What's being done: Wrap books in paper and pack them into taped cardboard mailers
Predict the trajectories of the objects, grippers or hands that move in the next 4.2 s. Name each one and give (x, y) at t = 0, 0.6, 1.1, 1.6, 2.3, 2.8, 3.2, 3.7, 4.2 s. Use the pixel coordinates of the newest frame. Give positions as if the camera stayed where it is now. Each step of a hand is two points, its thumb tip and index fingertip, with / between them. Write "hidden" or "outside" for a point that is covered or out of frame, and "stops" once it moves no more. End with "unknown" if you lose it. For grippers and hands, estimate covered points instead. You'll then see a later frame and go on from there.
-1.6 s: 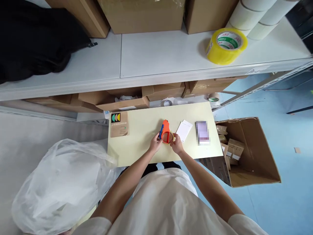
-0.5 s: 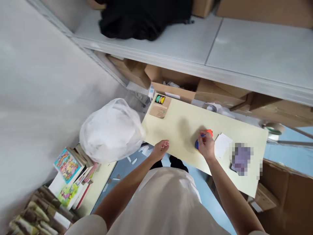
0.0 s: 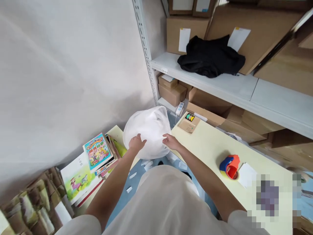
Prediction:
white translucent wrapping sheet: hidden (154, 130) (165, 117) (210, 115) (191, 147) (190, 150) (189, 149) (188, 146) (188, 146)
left hand: (146, 140)/(142, 136) (153, 130)/(155, 123) (149, 127)/(146, 130) (166, 111)/(169, 112) (170, 129)/(169, 121) (187, 155)/(189, 148) (184, 153)/(186, 142) (186, 128)/(184, 124) (183, 122)/(183, 123)
right hand: (163, 142)/(162, 137) (148, 144)/(155, 123) (174, 118)/(174, 120) (247, 129)/(245, 125) (220, 173)/(224, 169) (206, 168)/(210, 158) (204, 167)/(208, 159) (200, 145)/(201, 140) unknown

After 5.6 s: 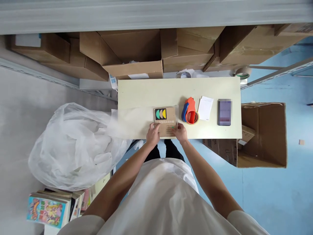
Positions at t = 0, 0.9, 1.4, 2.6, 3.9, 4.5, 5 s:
tan book with colorful logo: (165, 121) (158, 119) (152, 118) (159, 122) (140, 114) (130, 91) (130, 93)
white translucent wrapping sheet: (144, 123) (146, 120) (146, 118) (152, 122) (139, 115) (129, 92) (130, 94)
left hand: (157, 134)/(160, 124) (157, 121)/(160, 121) (145, 118)/(144, 118) (157, 129)/(158, 123) unknown
right hand: (172, 129)/(176, 125) (157, 127)/(159, 126) (152, 119)/(149, 124) (157, 129)/(161, 125) (148, 128)/(152, 118) (137, 109)/(143, 98) (149, 125)/(154, 117)

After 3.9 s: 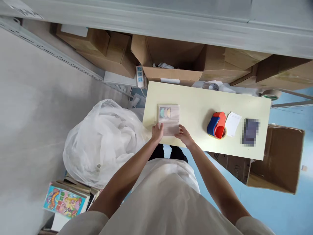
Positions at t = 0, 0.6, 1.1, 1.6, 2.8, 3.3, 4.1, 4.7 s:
tan book with colorful logo: (168, 119) (160, 94) stops
white translucent wrapping sheet: (168, 121) (160, 95) stops
right hand: (176, 135)/(177, 125) (165, 113)/(171, 103) (175, 132)/(179, 123) (171, 149)/(169, 144) outside outside outside unknown

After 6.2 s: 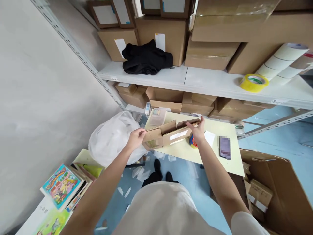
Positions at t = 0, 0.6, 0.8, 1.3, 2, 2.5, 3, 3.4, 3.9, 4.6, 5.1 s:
small cardboard box with white label: (171, 134) (170, 133) (165, 126) (171, 125) (170, 125) (173, 120) (170, 123) (172, 123) (174, 125) (173, 127) (171, 126)
left hand: (145, 132)/(147, 133) (159, 129)/(159, 128) (158, 131)/(157, 135) (156, 123)/(156, 124) (165, 111)/(165, 112) (156, 112)/(156, 113) (158, 134)/(161, 123) (155, 136)/(158, 128) (155, 130)/(155, 125) (155, 130)/(154, 121) (158, 127)/(158, 120)
right hand: (188, 124)/(201, 115) (188, 123)/(201, 115) (188, 124)/(200, 115) (187, 122)/(194, 111) (187, 130)/(180, 117) (198, 134)/(191, 135) (191, 129)/(189, 120) (189, 147)/(189, 133) (187, 133)/(195, 120) (187, 127)/(186, 124) (187, 130)/(186, 127)

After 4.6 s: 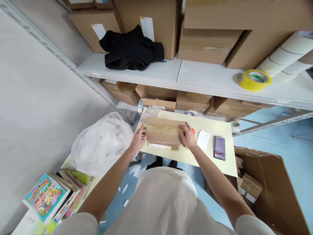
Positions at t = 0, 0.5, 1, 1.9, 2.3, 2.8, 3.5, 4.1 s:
orange and blue tape dispenser: (192, 133) (192, 133) (192, 133) (184, 129) (174, 135) (174, 134) (172, 137) (171, 137)
small cardboard box with white label: (163, 134) (161, 132) (162, 133) (161, 137) (153, 138) (153, 138) (153, 138) (154, 136)
left hand: (146, 134)/(144, 124) (149, 131)/(148, 123) (155, 138)/(158, 130) (158, 144)/(160, 134) (157, 130)/(157, 125) (163, 130)/(163, 134) (145, 133)/(146, 137) (148, 135)/(148, 129)
right hand: (180, 131)/(179, 127) (180, 134)/(180, 130) (177, 138)/(178, 136) (190, 122)/(191, 133) (176, 128)/(183, 136) (176, 130)/(183, 138) (172, 132)/(179, 139) (171, 133)/(178, 139)

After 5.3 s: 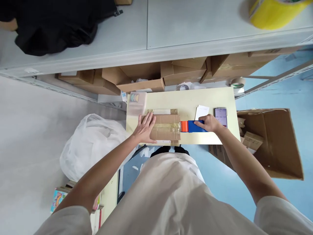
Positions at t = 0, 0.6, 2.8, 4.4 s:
orange and blue tape dispenser: (193, 126) (205, 128) (194, 133) (194, 133)
small cardboard box with white label: (162, 127) (170, 121) (152, 131) (147, 146)
left hand: (157, 142)/(157, 117) (182, 140)/(183, 118) (137, 124)/(140, 119) (134, 129)/(130, 120)
right hand: (194, 122)/(202, 126) (205, 124)/(212, 129) (182, 123)/(182, 117) (178, 126)/(176, 118)

